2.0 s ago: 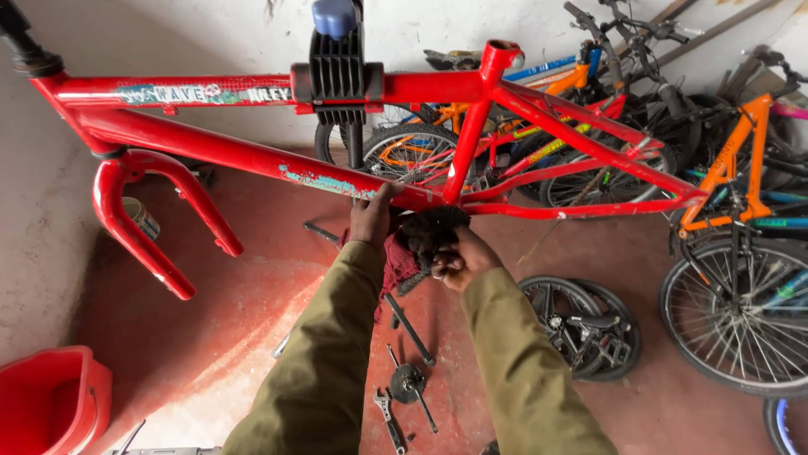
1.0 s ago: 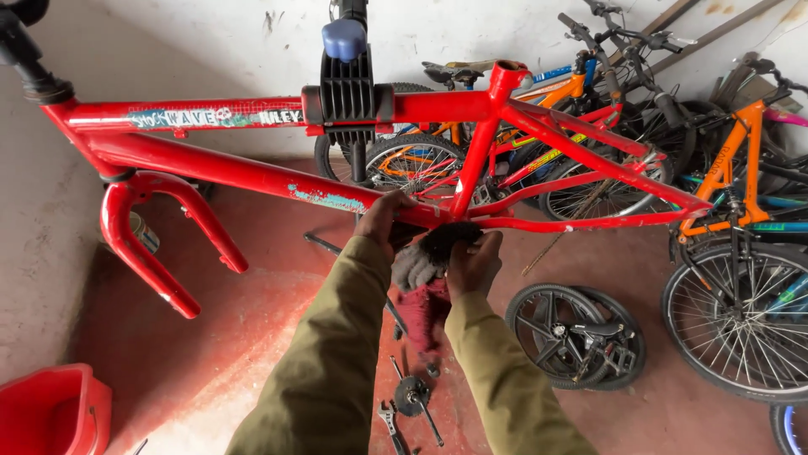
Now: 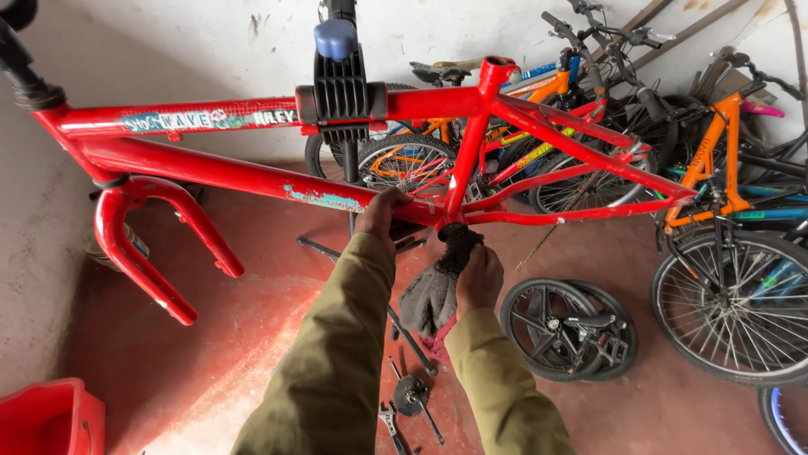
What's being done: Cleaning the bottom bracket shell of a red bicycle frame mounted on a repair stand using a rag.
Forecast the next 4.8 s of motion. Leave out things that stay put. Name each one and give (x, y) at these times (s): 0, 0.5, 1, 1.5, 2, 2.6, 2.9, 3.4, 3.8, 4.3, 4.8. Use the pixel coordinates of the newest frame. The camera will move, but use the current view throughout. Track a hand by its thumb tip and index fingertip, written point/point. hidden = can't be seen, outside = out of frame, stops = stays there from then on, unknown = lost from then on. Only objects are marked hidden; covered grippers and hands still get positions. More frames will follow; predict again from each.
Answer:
dark grey and maroon rag: (433, 291) (429, 291) (413, 269) (540, 287) (417, 276) (443, 284) (431, 294) (431, 293) (512, 323) (590, 324) (660, 273)
left hand: (416, 202)/(399, 206) (415, 200)/(401, 205) (412, 194)/(393, 201) (407, 185)/(393, 194) (416, 199)/(399, 199) (417, 207)/(403, 206) (418, 207)/(405, 202) (415, 195)/(401, 203) (413, 185)/(389, 212) (508, 226)/(516, 248) (502, 197)/(479, 213)
right hand: (475, 241)/(469, 244) (453, 237)/(446, 250) (447, 234)/(446, 242) (461, 242)/(473, 247) (446, 234)/(437, 232) (456, 251)/(461, 246) (450, 257)/(457, 248) (482, 249)/(463, 241) (550, 246)/(525, 242) (617, 251)/(590, 252) (674, 204)/(659, 211)

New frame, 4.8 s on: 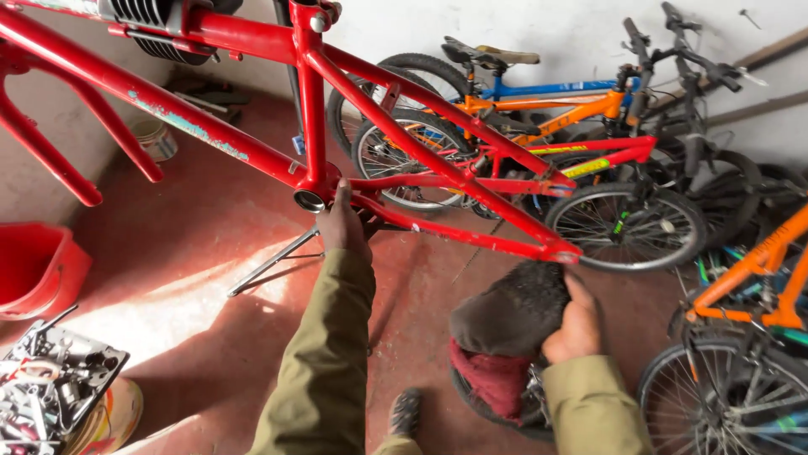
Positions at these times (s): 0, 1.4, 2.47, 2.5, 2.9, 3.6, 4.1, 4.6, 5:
dark grey and maroon rag: (508, 329) (404, 155) (426, 150) (422, 148) (379, 125) (355, 115) (355, 133) (378, 101) (377, 102)
left hand: (344, 176)/(341, 190) (405, 150)/(369, 136) (643, 151)/(614, 161) (652, 137)/(617, 146) (432, 62)/(432, 71) (357, 181)/(340, 195) (371, 176)/(342, 195) (403, 136)/(387, 151) (403, 138)/(390, 152)
right hand: (555, 257)/(543, 260) (362, 126)/(361, 138) (394, 153)/(375, 155) (390, 153)/(373, 155) (378, 138)/(370, 140) (348, 125)/(327, 131) (333, 135)/(325, 143) (361, 101)/(352, 113) (344, 88)/(339, 105)

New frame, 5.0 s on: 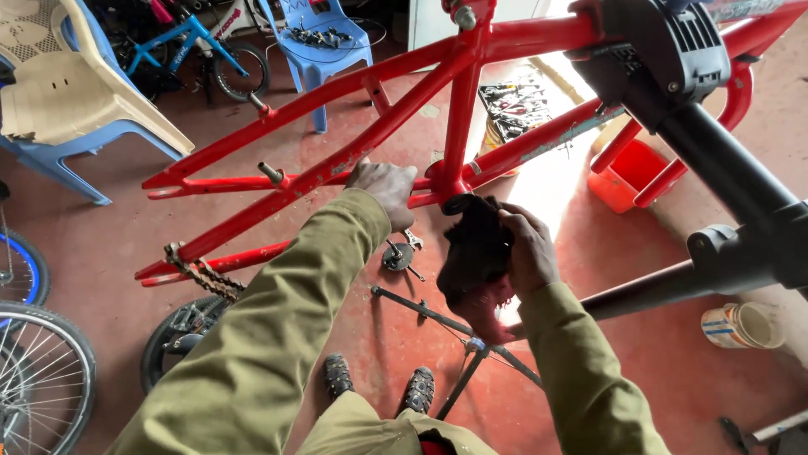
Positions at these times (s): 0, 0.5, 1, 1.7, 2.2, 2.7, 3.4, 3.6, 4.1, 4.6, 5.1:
dark grey and maroon rag: (476, 265) (448, 266) (410, 267) (512, 278) (407, 274) (453, 270) (438, 255) (415, 264) (411, 272) (438, 239) (419, 251)
left hand: (401, 209)/(404, 195) (412, 206)/(406, 192) (412, 210)/(407, 190) (409, 209)/(404, 189) (415, 207)/(410, 188) (415, 206)/(403, 188) (406, 208)/(405, 189) (407, 208)/(404, 188) (408, 211)/(407, 191) (409, 208)/(405, 189) (427, 209)/(408, 193)
right hand: (503, 212)/(493, 203) (462, 201)/(474, 193) (444, 197)/(438, 203) (455, 221)/(450, 212) (449, 201)/(438, 202) (476, 230)/(494, 200) (463, 197)/(476, 200) (460, 197)/(450, 217) (457, 223)/(441, 232) (441, 219)/(449, 200) (467, 188)/(457, 187)

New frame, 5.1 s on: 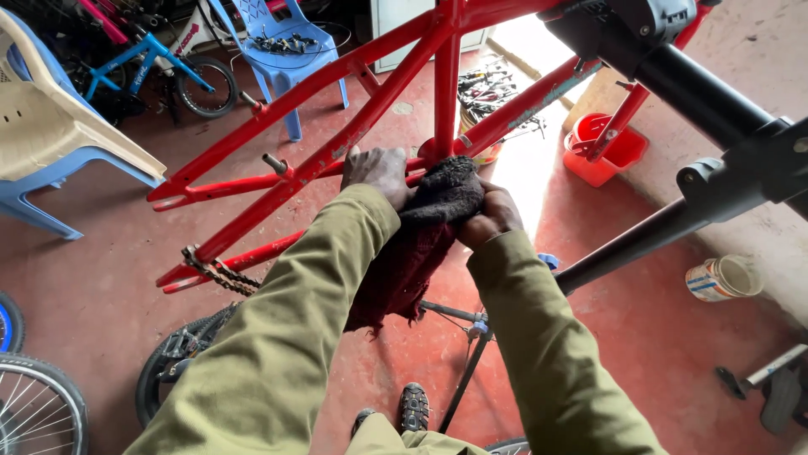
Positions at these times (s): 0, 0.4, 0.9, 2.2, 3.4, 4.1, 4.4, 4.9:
dark grey and maroon rag: (419, 234) (459, 244) (474, 242) (448, 221) (444, 215) (435, 276) (458, 227) (429, 245)
left hand: (424, 188)/(402, 176) (419, 194)/(408, 158) (472, 193)/(471, 186) (415, 196)/(406, 167) (419, 192)/(417, 176) stops
right hand: (459, 164)/(449, 165) (509, 198)/(496, 187) (520, 195)/(513, 187) (462, 186)/(469, 177) (452, 185)/(440, 203) (481, 206)/(470, 210) (482, 193)/(474, 194) (456, 211)/(457, 184)

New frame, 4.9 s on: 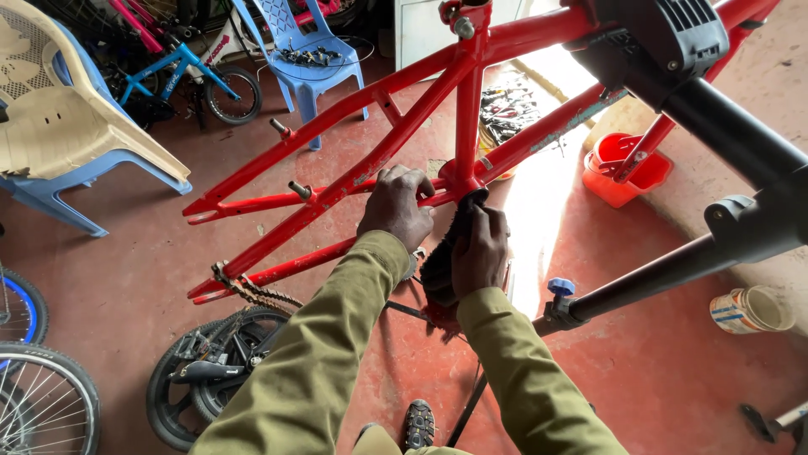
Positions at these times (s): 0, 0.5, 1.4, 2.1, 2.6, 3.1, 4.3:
dark grey and maroon rag: (442, 265) (441, 258) (438, 244) (466, 262) (436, 273) (459, 267) (443, 248)
right hand: (471, 233)/(473, 206) (470, 229)/(468, 202) (498, 203)/(490, 198) (467, 217)/(462, 206) (465, 211)/(457, 220) (477, 204)/(466, 214) (482, 197)/(474, 198)

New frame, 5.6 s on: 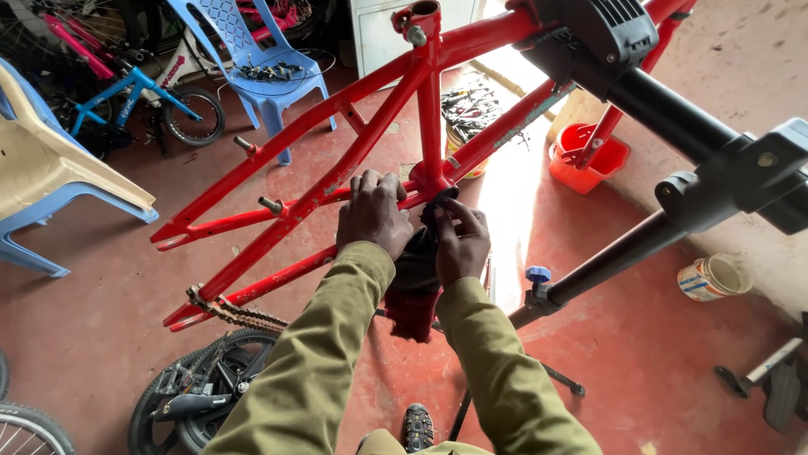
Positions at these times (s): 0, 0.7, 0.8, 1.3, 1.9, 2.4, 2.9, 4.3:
dark grey and maroon rag: (417, 272) (437, 262) (433, 262) (424, 263) (435, 273) (428, 250) (411, 275) (426, 255)
right hand: (436, 210)/(445, 199) (447, 194)/(459, 191) (447, 195)/(461, 191) (438, 194)/(434, 207) (465, 215)/(459, 205) (443, 201)/(440, 208) (431, 209)/(428, 216) (455, 198)/(447, 202)

